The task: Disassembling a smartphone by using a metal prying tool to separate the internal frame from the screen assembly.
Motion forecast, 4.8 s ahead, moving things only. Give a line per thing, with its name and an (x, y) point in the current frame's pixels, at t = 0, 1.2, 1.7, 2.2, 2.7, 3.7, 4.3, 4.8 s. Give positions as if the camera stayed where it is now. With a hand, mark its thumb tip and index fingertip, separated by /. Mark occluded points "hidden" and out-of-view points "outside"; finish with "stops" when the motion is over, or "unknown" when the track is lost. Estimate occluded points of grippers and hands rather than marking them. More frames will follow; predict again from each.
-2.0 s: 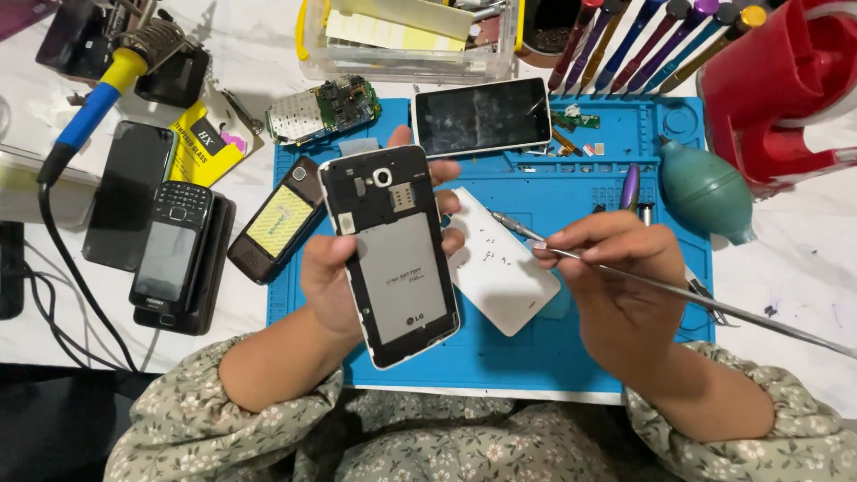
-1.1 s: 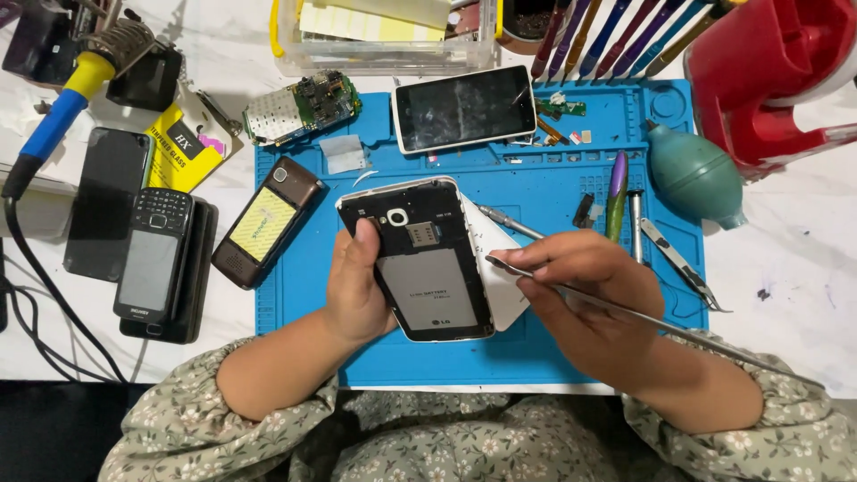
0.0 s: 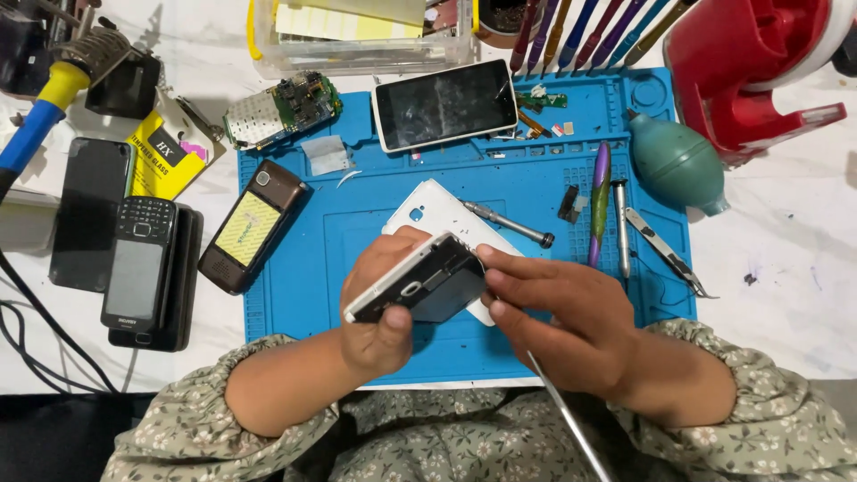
LG smartphone with exposed black inner frame: (420, 281) (424, 276) (417, 270) (402, 255) (394, 254) (376, 230) (374, 227) (382, 225)
long metal prying tool: (552, 395) (663, 305) (658, 314) (651, 331) (619, 389) (645, 288) (594, 372) (605, 290)
gray LG battery: (446, 299) (427, 304) (423, 298) (411, 285) (416, 279) (394, 259) (395, 258) (400, 253)
left hand: (397, 314)/(424, 255) (381, 223)/(421, 218) (372, 218)/(416, 213) (347, 212)/(386, 201) (357, 253)/(374, 222) (315, 194)/(344, 177) (315, 205)/(338, 183) (339, 192)/(363, 184)
right hand: (491, 314)/(494, 303) (518, 293)/(532, 283) (510, 298)/(524, 293) (505, 305)/(512, 304) (496, 301)/(492, 288) (498, 278)/(507, 269) (484, 294)/(480, 286) (474, 274)/(484, 274)

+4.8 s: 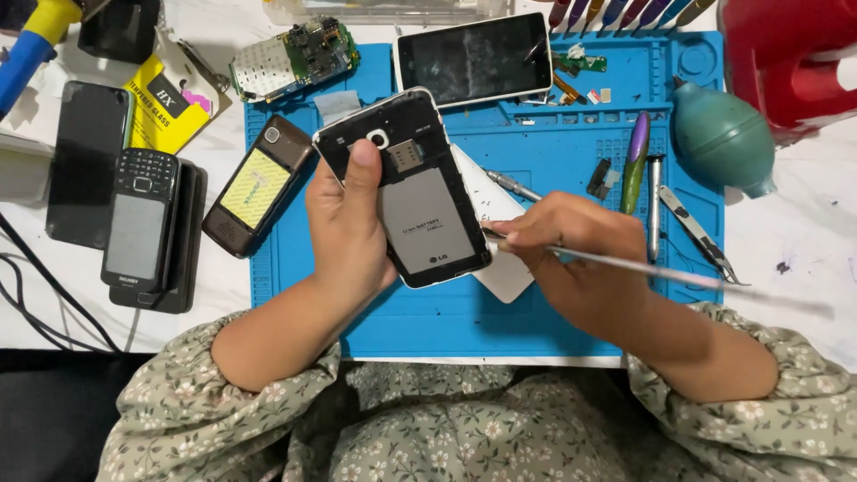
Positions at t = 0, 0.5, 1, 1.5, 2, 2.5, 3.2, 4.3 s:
LG smartphone with exposed black inner frame: (404, 189) (413, 191) (421, 195) (412, 194) (398, 188) (378, 182) (404, 210) (425, 226)
long metal prying tool: (649, 270) (649, 176) (615, 181) (661, 218) (657, 286) (616, 296) (561, 396) (645, 260)
gray LG battery: (423, 221) (425, 220) (427, 223) (422, 227) (421, 220) (409, 209) (422, 226) (511, 251)
left hand: (361, 148)/(385, 142) (370, 130)/(392, 143) (377, 130)/(406, 138) (360, 133)/(388, 136) (345, 151)/(383, 145) (311, 157)/(380, 108) (319, 150)/(363, 111) (417, 182)/(426, 121)
right hand: (502, 247)/(514, 248) (513, 235)/(519, 224) (515, 235)/(523, 222) (535, 241)/(536, 229) (505, 246)/(515, 245) (471, 269)/(491, 258) (478, 303)/(478, 295) (659, 231)/(600, 213)

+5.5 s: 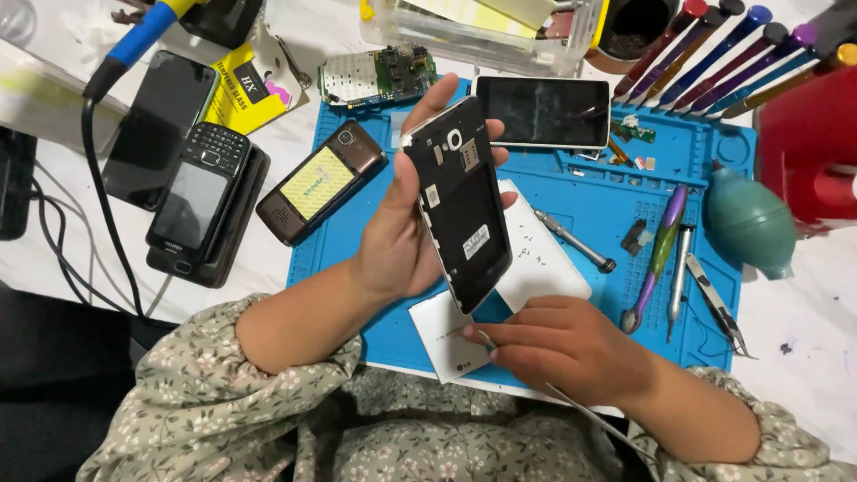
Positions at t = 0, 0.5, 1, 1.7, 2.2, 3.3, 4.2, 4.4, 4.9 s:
LG smartphone with exposed black inner frame: (459, 201) (467, 208) (471, 204) (487, 237) (500, 250) (504, 242) (491, 248) (511, 232) (511, 238)
long metal prying tool: (576, 408) (669, 390) (661, 356) (673, 336) (669, 351) (614, 412) (695, 348) (697, 341) (708, 354)
left hand: (401, 160)/(449, 85) (416, 171)/(460, 96) (422, 168)/(461, 93) (460, 255)/(468, 153) (473, 284)/(487, 174) (519, 291)/(463, 195) (455, 177)/(502, 128) (458, 159)/(495, 148) (501, 193)/(491, 164)
right hand: (504, 368)/(493, 356) (538, 375)/(528, 348) (559, 337)/(544, 313) (550, 334)/(554, 324) (538, 341)/(551, 332) (534, 318)/(547, 322) (587, 279)/(587, 279) (596, 276)/(607, 269) (590, 287)/(604, 280)

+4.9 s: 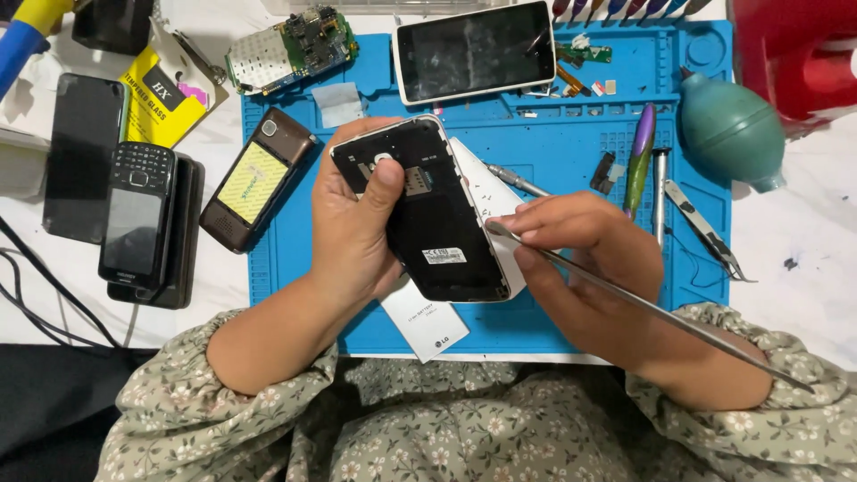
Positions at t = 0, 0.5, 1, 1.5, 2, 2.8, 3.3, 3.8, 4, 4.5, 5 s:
LG smartphone with exposed black inner frame: (423, 212) (414, 206) (414, 208) (427, 230) (429, 228) (423, 238) (425, 242) (420, 217) (414, 216) (415, 225) (409, 214)
long metal prying tool: (651, 307) (617, 336) (651, 288) (672, 295) (646, 314) (665, 268) (639, 234) (642, 243) (640, 237) (605, 106) (507, 147)
left hand: (391, 164)/(390, 131) (362, 174)/(368, 152) (378, 175)/(384, 161) (391, 162)/(406, 151) (399, 182)/(413, 166) (402, 201)/(418, 178) (410, 185)/(427, 159) (397, 151)/(410, 137) (391, 144)/(406, 134) (394, 154)/(406, 132) (385, 145)/(391, 117)
right hand: (519, 250)/(529, 241) (511, 263)/(510, 251) (508, 246)/(502, 243) (523, 263)/(532, 258) (516, 264)/(530, 262) (517, 270)/(522, 262) (510, 259)/(515, 254) (515, 225)/(522, 220) (522, 201)/(529, 195) (526, 185)/(530, 158) (498, 222)/(497, 203)

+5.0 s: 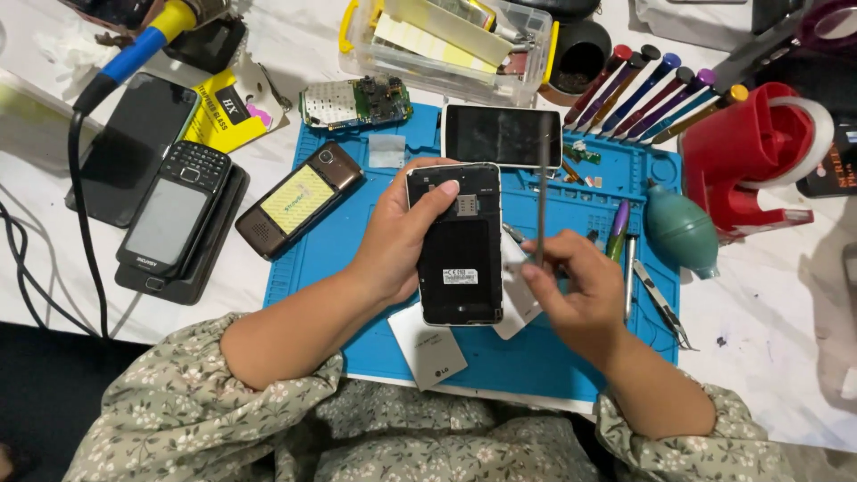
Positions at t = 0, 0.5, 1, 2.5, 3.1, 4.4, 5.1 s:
LG smartphone with exposed black inner frame: (457, 245) (453, 239) (456, 246) (483, 273) (486, 286) (467, 261) (453, 265)
long metal prying tool: (541, 208) (520, 265) (559, 332) (637, 320) (640, 312) (612, 261) (563, 282)
left hand: (452, 188)/(457, 168) (444, 183)/(449, 166) (456, 194)/(457, 178) (489, 250)/(500, 199) (493, 255)/(497, 215) (468, 233)/(457, 201) (437, 215)/(445, 197)
right hand: (525, 264)/(526, 249) (509, 263)/(510, 264) (519, 251)/(523, 245) (579, 270)/(583, 249) (581, 275)/(579, 257) (560, 296)/(557, 299) (558, 287)/(531, 273)

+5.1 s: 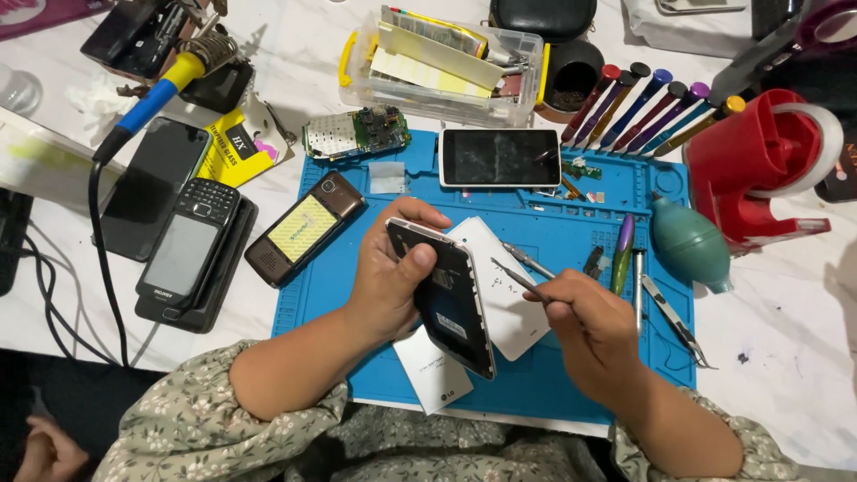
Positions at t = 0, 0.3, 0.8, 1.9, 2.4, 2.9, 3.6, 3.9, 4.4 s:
LG smartphone with exposed black inner frame: (446, 295) (445, 294) (437, 276) (459, 265) (424, 256) (449, 281) (480, 313) (483, 315) (486, 318)
long metal prying tool: (562, 305) (557, 306) (557, 301) (536, 315) (559, 297) (696, 280) (677, 296) (685, 331) (622, 406)
left hand: (426, 248)/(438, 227) (424, 248)/(436, 224) (416, 235)/(420, 214) (476, 273)/(467, 257) (451, 258)/(432, 247) (466, 270)/(446, 255) (511, 304)/(492, 292) stops
right hand: (556, 311)/(531, 296) (539, 311)/(527, 297) (540, 305)/(530, 291) (522, 319)/(515, 300) (549, 292)/(532, 270) (618, 301)/(618, 271) (586, 299)/(593, 292) (568, 315)/(582, 307) (547, 336)/(559, 327)

